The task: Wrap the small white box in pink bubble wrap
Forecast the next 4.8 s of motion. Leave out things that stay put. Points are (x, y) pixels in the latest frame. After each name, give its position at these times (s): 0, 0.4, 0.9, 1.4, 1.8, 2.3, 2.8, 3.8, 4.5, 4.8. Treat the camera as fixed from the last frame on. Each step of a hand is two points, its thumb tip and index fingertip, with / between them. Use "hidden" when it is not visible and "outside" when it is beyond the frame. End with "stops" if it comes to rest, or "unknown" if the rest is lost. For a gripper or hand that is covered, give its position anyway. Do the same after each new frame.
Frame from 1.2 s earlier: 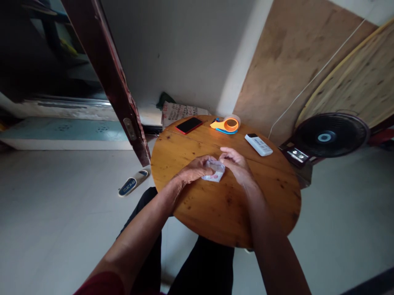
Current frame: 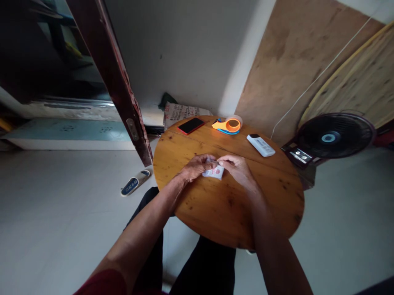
small white box with red print: (214, 171) (213, 169) (212, 168) (211, 167) (211, 164) (212, 163) (212, 165) (208, 164) (210, 163) (210, 162)
pink bubble wrap sheet: (214, 170) (213, 169) (212, 168) (211, 167) (211, 163) stops
left hand: (218, 166)/(216, 161) (217, 162)/(216, 161) (214, 159)/(215, 160) (213, 158)/(212, 158) (213, 155)/(212, 154) (213, 155)/(213, 154) (215, 156)/(214, 155) (211, 154)/(210, 155) (213, 155)/(211, 152) (212, 154)/(209, 150)
right hand: (221, 162)/(216, 163) (221, 162)/(213, 162) (219, 164)/(211, 162) (217, 165)/(210, 163) (220, 162)/(219, 156) (215, 170)/(216, 149) (219, 162)/(218, 153) (216, 162)/(209, 158) (213, 170)/(212, 151) (212, 168)/(210, 154)

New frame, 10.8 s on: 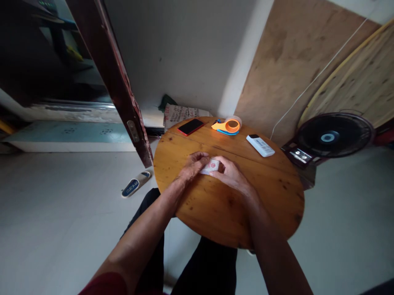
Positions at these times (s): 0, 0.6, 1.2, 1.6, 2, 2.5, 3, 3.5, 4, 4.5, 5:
small white box with red print: (211, 166) (211, 167) (212, 167) (211, 167) (211, 167) (212, 167) (213, 169) (214, 168) (222, 169) stops
pink bubble wrap sheet: (211, 166) (211, 167) (212, 167) (212, 167) (212, 168) (212, 167) (214, 169) (215, 168) (223, 169) stops
left hand: (210, 158)/(209, 157) (209, 158)/(208, 156) (208, 158)/(208, 156) (208, 159)/(208, 156) (208, 159)/(208, 156) (212, 162)/(210, 156) (216, 166)/(213, 156) (218, 168)/(215, 156) (222, 172)/(220, 158) stops
right hand: (213, 173)/(210, 162) (214, 173)/(211, 163) (214, 173)/(212, 163) (214, 173)/(212, 160) (215, 174)/(214, 156) (215, 172)/(216, 154) (216, 165)/(216, 156) (221, 159)/(217, 162) (227, 160)/(226, 156) (226, 158)/(225, 159) (228, 156)/(227, 161)

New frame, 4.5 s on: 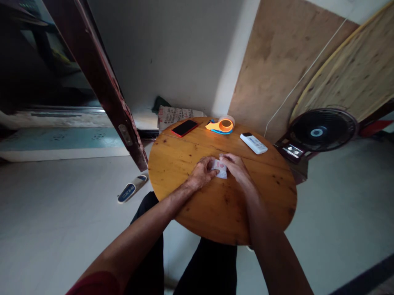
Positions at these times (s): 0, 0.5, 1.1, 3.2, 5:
left hand: (217, 171)/(216, 161) (217, 173)/(216, 159) (222, 180)/(219, 157) unknown
right hand: (220, 157)/(219, 158) (222, 155)/(221, 160) (237, 147)/(235, 151) (237, 161)/(238, 155) (236, 161)/(232, 164)

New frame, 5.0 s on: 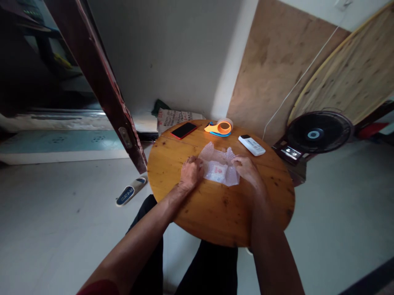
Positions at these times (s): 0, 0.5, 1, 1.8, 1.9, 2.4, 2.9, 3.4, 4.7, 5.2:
small white box with red print: (217, 172) (217, 172) (217, 172) (219, 174) (219, 174) (219, 173) (220, 171) (225, 162) (236, 155) (230, 160)
pink bubble wrap sheet: (219, 166) (220, 166) (219, 168) (218, 177) (218, 177) (213, 176) (213, 175) (213, 175) (215, 176) (211, 175)
left hand: (201, 168)/(204, 163) (204, 172)/(208, 158) (204, 174)/(210, 159) (216, 173)/(216, 177) (215, 174)/(216, 178) (206, 173)/(210, 165) unknown
right hand: (234, 163)/(231, 166) (230, 166)/(230, 171) (230, 166)/(231, 169) (228, 163)/(227, 164) (226, 165)/(225, 165) (219, 178)/(215, 170) (219, 177)/(218, 171) (225, 163)/(224, 156) (236, 153)/(233, 153) (230, 161)/(232, 158)

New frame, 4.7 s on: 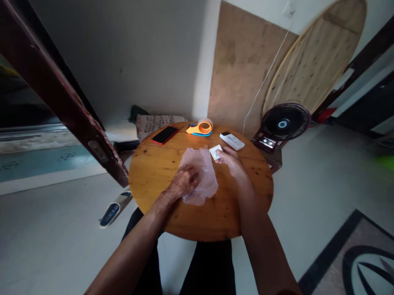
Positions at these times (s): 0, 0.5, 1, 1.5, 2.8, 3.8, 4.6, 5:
small white box with red print: (217, 152) (213, 158) (237, 154) hidden (242, 160) stops
left hand: (198, 179)/(201, 175) (200, 181)/(202, 174) (200, 180)/(201, 175) (199, 180)/(201, 175) (199, 178)/(198, 174) (203, 189)/(204, 173) (201, 184)/(202, 173) (191, 177)/(192, 171)
right hand: (216, 151)/(214, 151) (212, 159)/(214, 155) (235, 156)/(239, 153) unknown

